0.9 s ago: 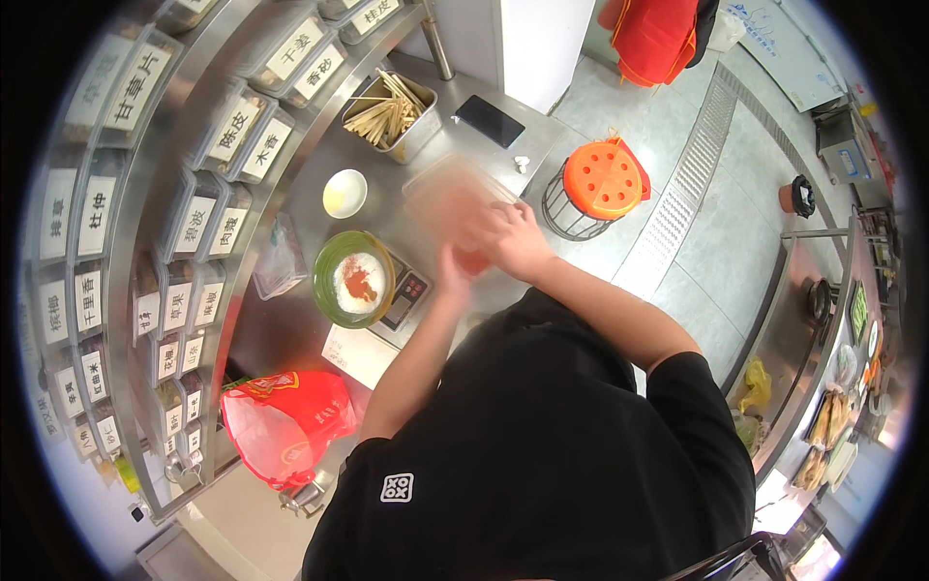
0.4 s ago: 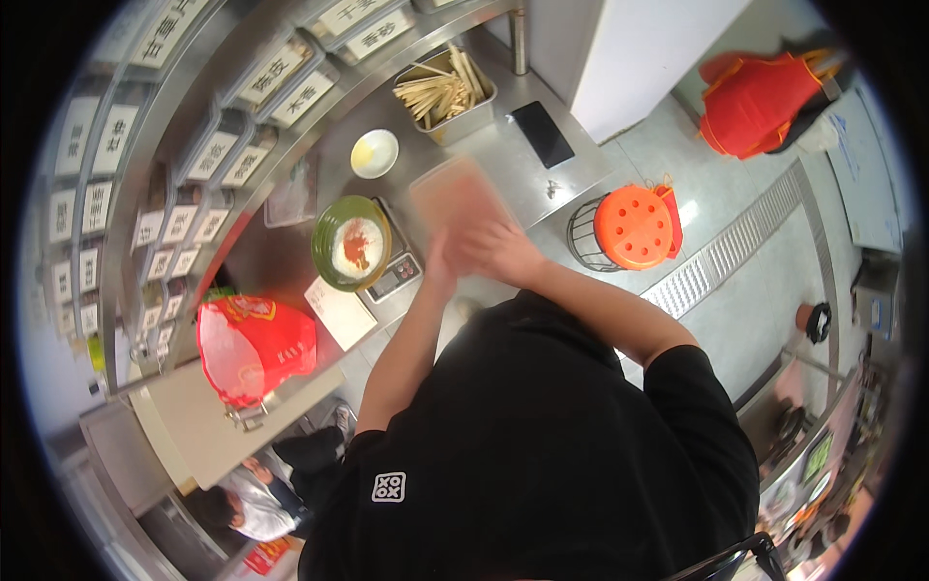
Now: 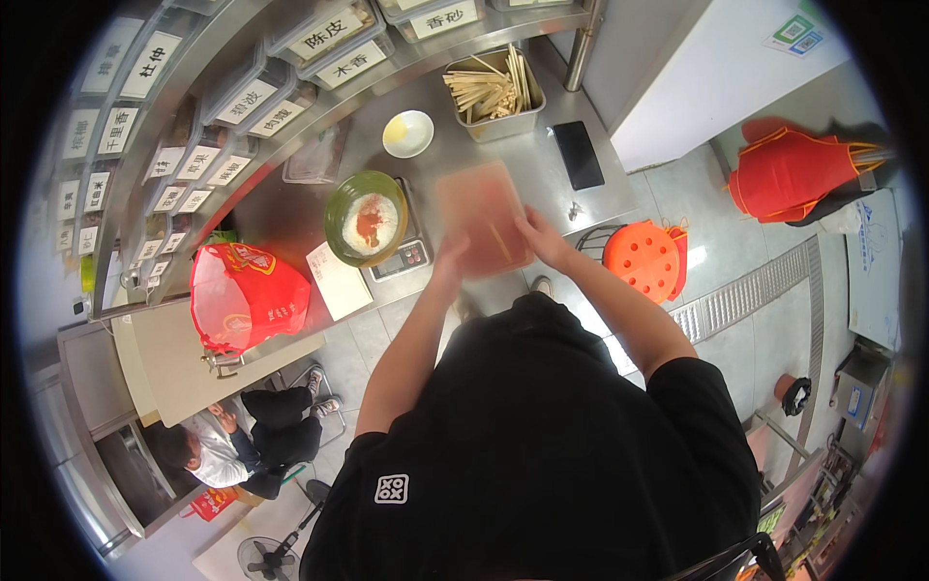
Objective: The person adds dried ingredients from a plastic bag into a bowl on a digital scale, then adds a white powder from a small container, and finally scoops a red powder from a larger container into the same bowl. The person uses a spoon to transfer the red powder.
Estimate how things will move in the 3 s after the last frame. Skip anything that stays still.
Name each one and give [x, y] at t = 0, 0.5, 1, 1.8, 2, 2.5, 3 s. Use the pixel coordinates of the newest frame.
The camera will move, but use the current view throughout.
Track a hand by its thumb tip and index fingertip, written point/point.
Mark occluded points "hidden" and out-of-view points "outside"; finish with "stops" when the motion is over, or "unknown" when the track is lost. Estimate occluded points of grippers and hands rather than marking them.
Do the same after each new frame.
translucent lidded container of red powder: [482, 219] [502, 229] [498, 197] [437, 212] [431, 259] [424, 277] [390, 265]
left hand: [467, 236]/[463, 224] [482, 246]/[473, 230] [497, 257]/[468, 222] [447, 279]/[410, 239] [349, 252]/[362, 226] [342, 252]/[374, 234] [311, 234]/[338, 211]
right hand: [513, 220]/[523, 206] [534, 210]/[519, 209] [533, 193]/[514, 188] [505, 233]/[490, 200] [492, 251]/[471, 220] [451, 237]/[447, 253] [366, 169]/[361, 188]

